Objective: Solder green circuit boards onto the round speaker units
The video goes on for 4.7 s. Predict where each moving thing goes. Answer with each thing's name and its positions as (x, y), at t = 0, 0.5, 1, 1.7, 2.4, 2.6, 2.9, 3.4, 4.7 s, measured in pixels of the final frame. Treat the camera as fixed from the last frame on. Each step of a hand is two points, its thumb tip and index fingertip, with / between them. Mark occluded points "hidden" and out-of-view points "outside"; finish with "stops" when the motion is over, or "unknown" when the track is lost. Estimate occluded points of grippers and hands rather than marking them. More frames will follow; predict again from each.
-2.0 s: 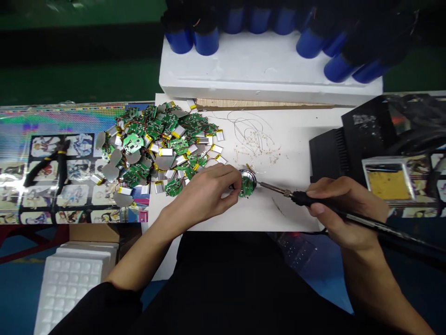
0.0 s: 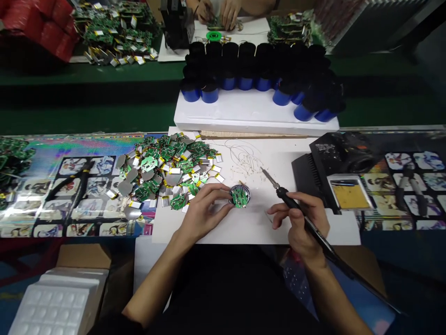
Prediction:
black soldering iron: (296, 207) (264, 202) (264, 199) (295, 204) (269, 201) (284, 205) (301, 211) (298, 227) (290, 227)
left hand: (230, 203)/(231, 199) (235, 204)/(237, 204) (240, 204)/(239, 201) (237, 200)/(238, 204) (242, 196)/(239, 200) stops
right hand: (288, 207)/(286, 196) (245, 205)/(244, 197) (246, 203)/(245, 197) (288, 206)/(285, 191) (251, 203)/(251, 196) (273, 208)/(268, 197) (290, 209)/(291, 197) (281, 220)/(283, 216) (275, 223)/(272, 217)

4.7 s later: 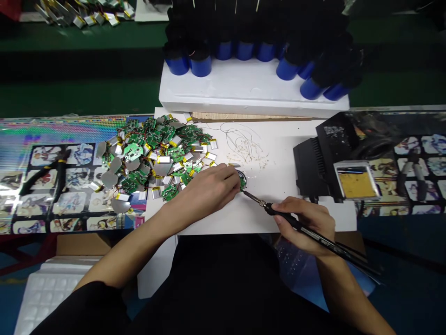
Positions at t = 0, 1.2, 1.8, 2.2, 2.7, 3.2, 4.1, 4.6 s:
black soldering iron: (291, 220) (281, 187) (274, 192) (274, 192) (275, 192) (286, 194) (278, 194) (272, 188)
round blue speaker unit with green circuit board: (240, 181) (239, 181) (234, 185) (35, 41) (36, 76) stops
round blue speaker unit: (177, 60) (177, 60) (177, 60) (177, 60) (177, 60) (177, 116) (234, 200) (234, 200)
left hand: (239, 185)/(234, 190) (239, 188)/(236, 190) (237, 195)/(244, 172) (121, 86)/(103, 63) (163, 73)/(148, 52) (182, 134)/(169, 96) (202, 190)/(202, 180) (209, 174)/(195, 172)
right hand: (274, 215)/(272, 209) (271, 186)/(268, 171) (262, 188)/(253, 185) (261, 189)/(254, 185) (260, 189)/(254, 185) (282, 187)/(281, 174) (269, 189)/(268, 180) (251, 186)/(250, 177)

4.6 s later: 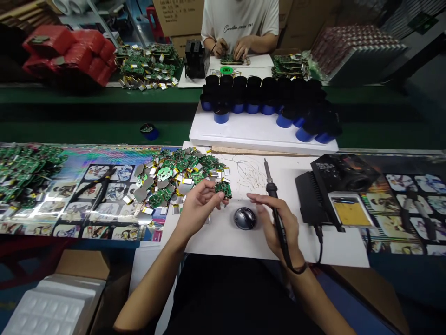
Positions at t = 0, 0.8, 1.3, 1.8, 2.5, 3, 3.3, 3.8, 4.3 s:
black soldering iron: (276, 208) (279, 206) (294, 205) (277, 215) (256, 213) (265, 204) (263, 204) (270, 207) (304, 214)
round blue speaker unit: (245, 219) (245, 219) (244, 218) (240, 206) stops
green circuit board: (223, 190) (246, 197) (267, 203) (256, 210) (238, 211) (239, 206) stops
left hand: (227, 193)/(215, 192) (246, 195)/(235, 195) (238, 231)/(249, 202) (240, 206)/(240, 205) (236, 205)/(235, 207) (238, 209)/(237, 211) (239, 209)/(238, 211) (233, 211)/(234, 213) (232, 210)/(235, 214)
right hand: (259, 207)/(258, 199) (250, 209)/(259, 195) (262, 214)/(277, 198) (256, 221)/(260, 206) (241, 218)/(239, 208) (244, 207)/(248, 199) (243, 209)/(247, 201) (258, 209)/(254, 202) (291, 204)/(290, 203)

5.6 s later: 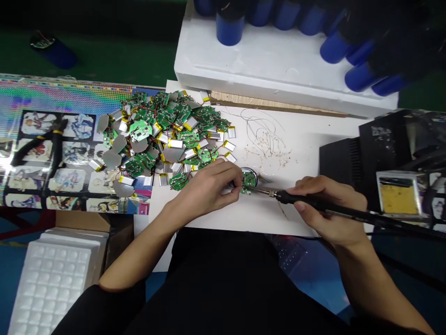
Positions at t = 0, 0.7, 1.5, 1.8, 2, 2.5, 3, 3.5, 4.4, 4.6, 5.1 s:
black soldering iron: (312, 203) (311, 203) (313, 206) (278, 193) (280, 192) (274, 195) (331, 217) (311, 251) (304, 249) (307, 249) (344, 251)
green circuit board: (248, 182) (248, 182) (250, 184) (251, 184) (252, 181) (254, 183) (258, 184) stops
left hand: (236, 184)/(240, 190) (235, 184)/(240, 190) (236, 185)/(240, 190) (240, 186)/(241, 190) (243, 189)/(245, 189) (246, 190)/(247, 190) (249, 190)/(248, 191) stops
right hand: (290, 199)/(290, 195) (288, 198)/(288, 195) (296, 201)/(289, 184) (253, 195)/(256, 187) (256, 194)/(258, 184) (253, 192)/(252, 188) (318, 212)/(324, 189) (290, 234)/(296, 230) (283, 234)/(285, 231) (284, 233)/(285, 231) (314, 231)/(328, 227)

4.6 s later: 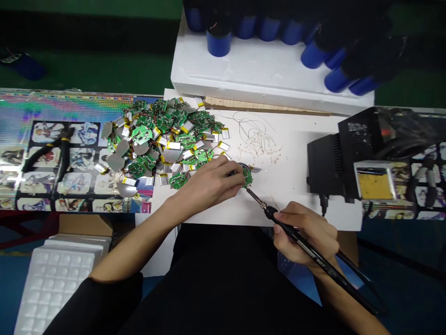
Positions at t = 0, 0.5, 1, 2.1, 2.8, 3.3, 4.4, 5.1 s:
black soldering iron: (293, 233) (323, 231) (301, 187) (269, 74) (269, 105) (271, 189) (286, 194) (289, 191)
round blue speaker unit: (242, 173) (246, 170) (252, 170) (89, 47) outside stops
green circuit board: (247, 176) (250, 172) (256, 174) (113, 43) outside stops
round blue speaker unit: (219, 38) (219, 38) (219, 38) (219, 38) (240, 106) (246, 175) (243, 179) (243, 179)
left hand: (242, 184)/(240, 185) (242, 183)/(240, 185) (242, 185)/(241, 184) (131, 80)/(124, 72) (176, 144)/(170, 142) (189, 141)/(191, 136) (238, 140)/(247, 126) (246, 81)/(246, 76)
right hand: (274, 221)/(273, 217) (299, 217)/(309, 211) (282, 185)/(278, 177) (243, 88)/(248, 57) (241, 114)/(242, 100) (251, 190)/(251, 184) (265, 191)/(269, 185) (267, 190)/(272, 185)

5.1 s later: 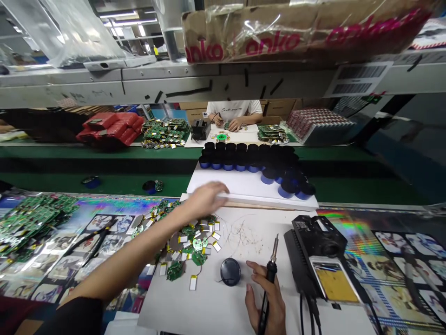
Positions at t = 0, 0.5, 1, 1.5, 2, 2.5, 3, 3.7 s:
black soldering iron: (268, 286) (269, 276) (266, 280) (266, 282) (272, 285) stops
bunch of four round blue speaker units: (211, 158) (211, 158) (217, 158) (209, 183) (239, 219) stops
bunch of round blue speaker units: hidden hidden (236, 160) (236, 160) (236, 160) (236, 160) (239, 160) (229, 171)
left hand: (226, 198)/(227, 194) (220, 170)/(219, 154) (218, 171)/(217, 156) (213, 205)/(214, 184) (243, 241)/(243, 218) (237, 182)/(236, 170) (249, 171)/(243, 156) (234, 185)/(232, 166)

